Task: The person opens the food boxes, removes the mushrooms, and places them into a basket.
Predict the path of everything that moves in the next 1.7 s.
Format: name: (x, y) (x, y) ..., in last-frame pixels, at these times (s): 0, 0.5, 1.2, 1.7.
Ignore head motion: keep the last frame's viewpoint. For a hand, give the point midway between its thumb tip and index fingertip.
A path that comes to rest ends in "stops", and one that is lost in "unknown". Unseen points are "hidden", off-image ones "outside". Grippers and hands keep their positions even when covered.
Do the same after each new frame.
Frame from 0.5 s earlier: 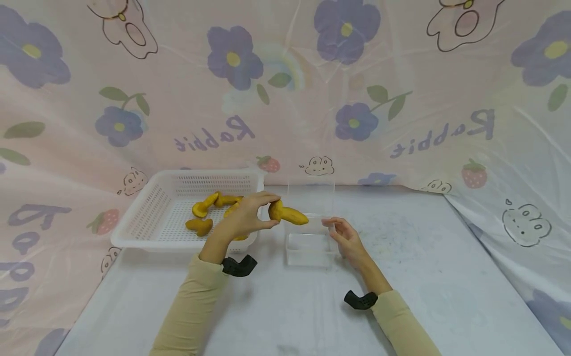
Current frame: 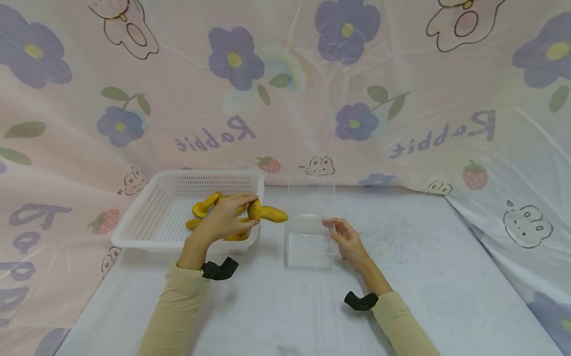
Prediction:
yellow toy mushroom: (267, 213) (245, 211) (216, 210) (198, 218)
left hand: (259, 212) (240, 211) (209, 210) (189, 218)

